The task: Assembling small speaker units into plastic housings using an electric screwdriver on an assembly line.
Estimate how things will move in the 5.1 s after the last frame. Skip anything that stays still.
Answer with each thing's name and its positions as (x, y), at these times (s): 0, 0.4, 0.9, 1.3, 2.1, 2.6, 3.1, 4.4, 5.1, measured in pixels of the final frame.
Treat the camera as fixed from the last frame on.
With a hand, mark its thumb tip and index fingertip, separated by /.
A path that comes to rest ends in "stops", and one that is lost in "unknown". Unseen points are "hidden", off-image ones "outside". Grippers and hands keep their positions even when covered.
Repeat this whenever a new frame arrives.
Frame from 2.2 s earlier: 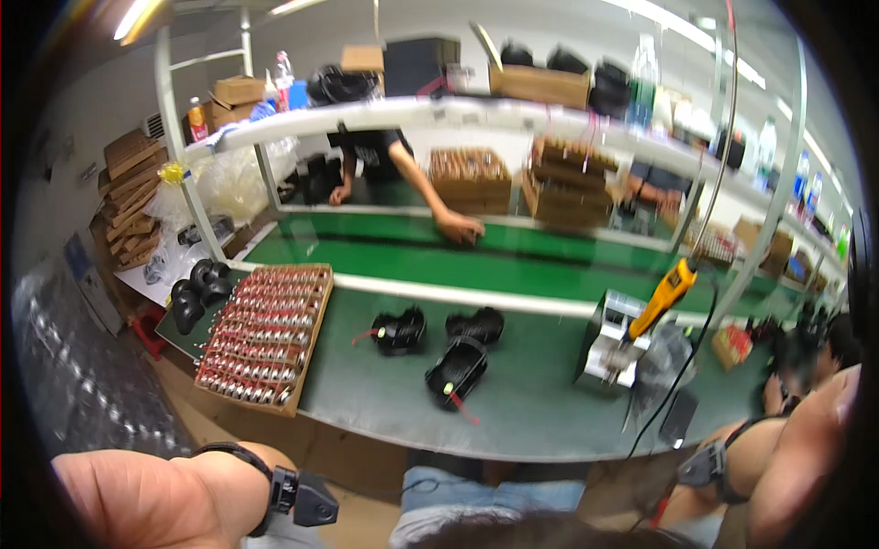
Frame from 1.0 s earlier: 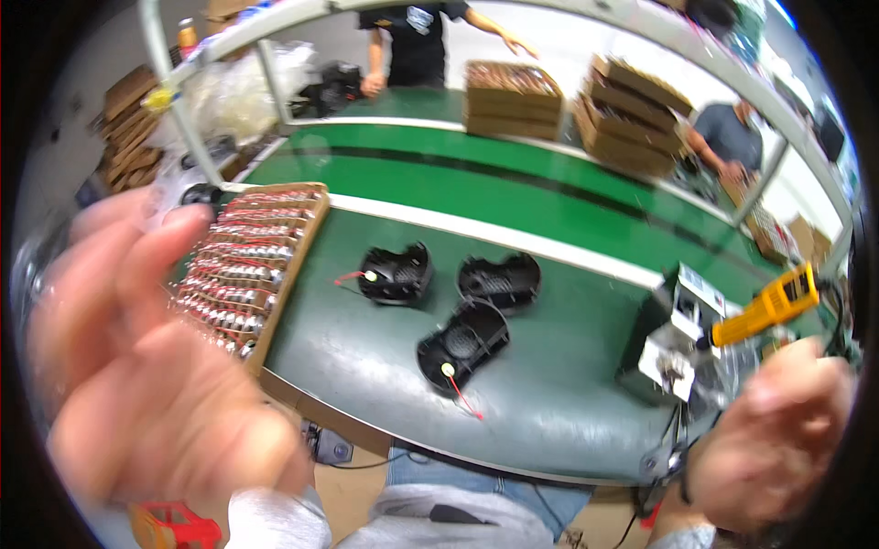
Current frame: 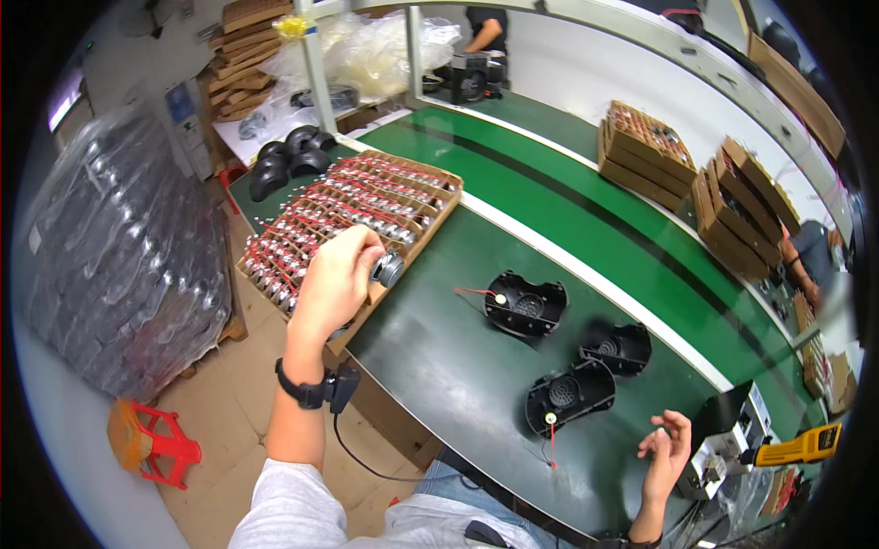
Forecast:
black plastic housing: (570, 397) (570, 397) (570, 397) (582, 426) (635, 469) (638, 463) (638, 465) (651, 484) (643, 486)
small speaker with red wire: (389, 269) (614, 476) (620, 477) (629, 485) (627, 474) (625, 469) (625, 471) (644, 485) (643, 489)
left hand: (374, 249)/(375, 248) (604, 460)/(606, 452) (581, 457)/(589, 380) (550, 456)/(584, 399) (586, 496)/(645, 445) (592, 492)/(640, 438) (593, 494)/(641, 448) (609, 503)/(659, 466) (602, 507)/(650, 485)
right hand: (661, 430)/(667, 413) (575, 487)/(595, 442) (632, 482)/(626, 474) (626, 490)/(644, 478) (616, 487)/(638, 459) (614, 478)/(633, 460) (613, 480)/(633, 461) (635, 493)/(654, 483) (636, 495)/(656, 481)

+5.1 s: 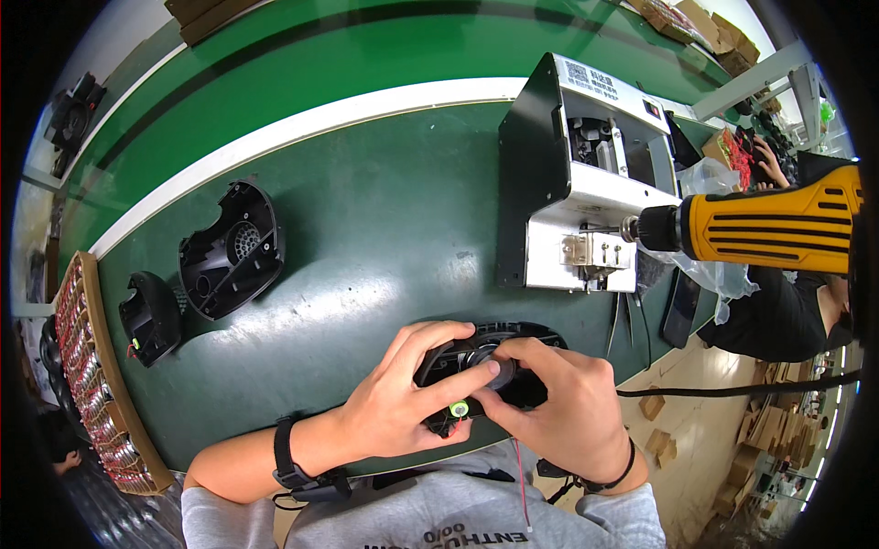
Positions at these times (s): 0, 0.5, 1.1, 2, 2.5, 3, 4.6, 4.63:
small speaker with red wire: (494, 368) (489, 358) (485, 352) (487, 354) (494, 358) (493, 358) (482, 358) (486, 358)
yellow electric screwdriver: (762, 224) (762, 224) (838, 292) (807, 313) (737, 431) (746, 384) (790, 208) (799, 211)
left hand: (463, 415)/(496, 368) (461, 405)/(490, 374) (464, 402)/(488, 381) (469, 407)/(487, 385) (475, 411)/(496, 385) (473, 412)/(498, 386) (465, 409)/(478, 381) (467, 411)/(479, 383)
right hand: (487, 390)/(503, 349) (853, 297)/(803, 172) unknown

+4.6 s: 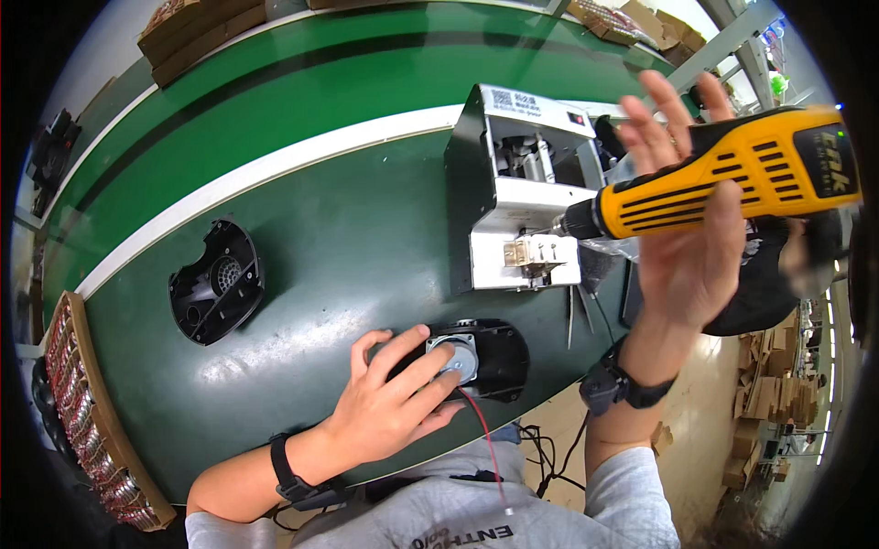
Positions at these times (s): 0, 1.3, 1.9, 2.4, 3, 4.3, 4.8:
yellow electric screwdriver: (717, 178) (712, 368) (721, 398) (657, 382) (597, 353) (601, 360) (599, 360)
left hand: (445, 410)/(451, 380) (444, 384)/(449, 366) (452, 401)/(452, 363) (450, 409)/(467, 378) (454, 414)/(466, 384) (457, 412)/(471, 378) (458, 411)/(471, 376)
right hand: (722, 175)/(697, 97) (773, 408)/(763, 302) (742, 462)/(754, 355) (620, 442)/(627, 346) (529, 388)/(551, 314) (548, 403)/(564, 322) (566, 414)/(571, 327)

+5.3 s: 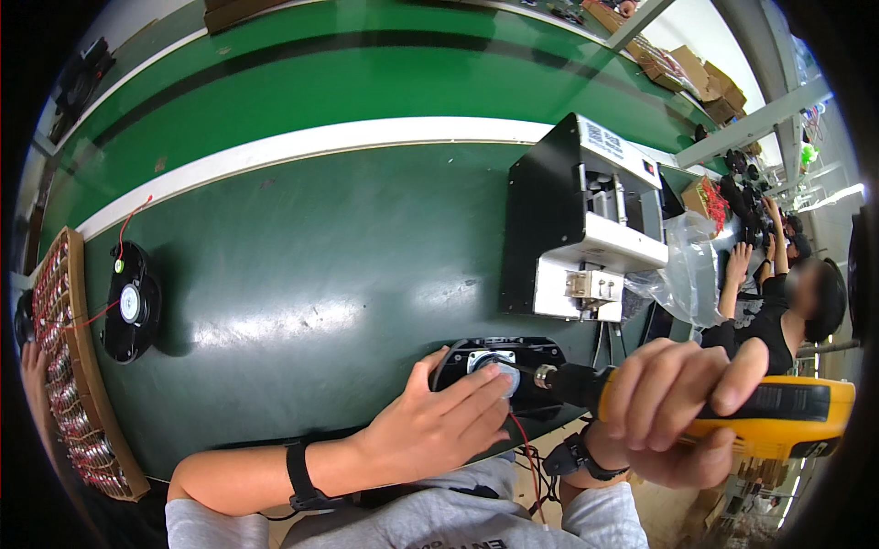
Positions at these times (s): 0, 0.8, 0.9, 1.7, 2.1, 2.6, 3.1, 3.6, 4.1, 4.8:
yellow electric screwdriver: (714, 408) (713, 459) (713, 458) (698, 422) (679, 408) (678, 413) (677, 418) (672, 428) (672, 429) (652, 437)
left hand: (489, 432)/(495, 404) (475, 410)/(489, 399) (475, 409)/(488, 398) (476, 430)/(500, 404) (478, 432)/(499, 403) stops
right hand: (723, 444)/(727, 381) (736, 502)/(751, 455) (734, 503)/(750, 456) (673, 474)/(687, 406) (635, 446)/(647, 386) (626, 455)/(649, 393) (626, 458)/(643, 394) (612, 476)/(626, 411) (607, 474)/(622, 410) (536, 474)/(584, 414)

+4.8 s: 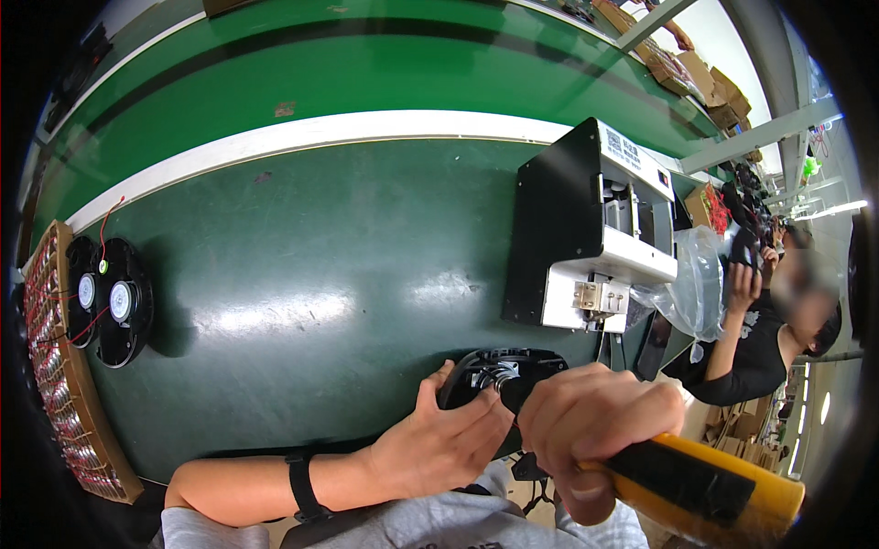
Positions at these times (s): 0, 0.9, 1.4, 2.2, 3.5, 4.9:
black plastic housing: (500, 375) (515, 384) (512, 380) (507, 382) (502, 67) (502, 67)
small speaker with red wire: (496, 383) (504, 383) (503, 382) (500, 383) (500, 60) (500, 60)
yellow electric screwdriver: (662, 467) (786, 373) (747, 456) (727, 455) (769, 350) (752, 306)
black plastic housing: (122, 303) (122, 303) (122, 303) (122, 303) (122, 303) (471, 435)
small speaker with red wire: (121, 301) (121, 301) (121, 301) (121, 301) (121, 301) (468, 426)
left hand: (481, 444)/(493, 417) (470, 422)/(497, 405) (472, 424)/(501, 401) (475, 427)/(496, 407) (322, 135)/(299, 63) (419, 446)/(439, 367)
right hand: (548, 502)/(596, 441) (744, 335)/(751, 318) (675, 501)/(702, 448) (586, 491)/(630, 460) (641, 394)/(636, 330) (506, 414)/(513, 399)

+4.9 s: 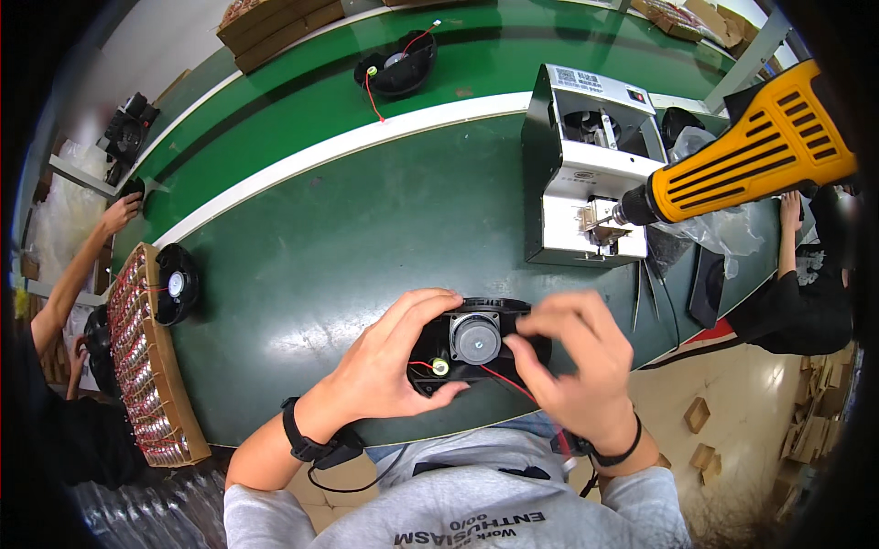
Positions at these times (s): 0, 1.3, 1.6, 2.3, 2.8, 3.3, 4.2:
yellow electric screwdriver: (742, 155) (742, 155) (742, 155) (790, 182) (776, 207) (621, 278) (611, 290)
black plastic housing: (478, 346) (490, 320) (508, 322) (503, 319) (501, 317) (486, 313) (477, 307)
small speaker with red wire: (475, 338) (491, 318) (500, 317) (495, 317) (493, 315) (485, 317) (477, 312)
left hand: (457, 388)/(460, 296) (479, 372)/(496, 307) (485, 381)/(511, 339) (482, 379)/(499, 347) (481, 374)/(497, 346) (486, 379)/(504, 353) (487, 380)/(500, 353)
right hand: (527, 341)/(527, 320) (494, 352)/(511, 318) (744, 303)/(766, 301) (732, 129)/(742, 113) (733, 169)/(737, 124) (489, 288)/(564, 218) (443, 339)/(488, 267)

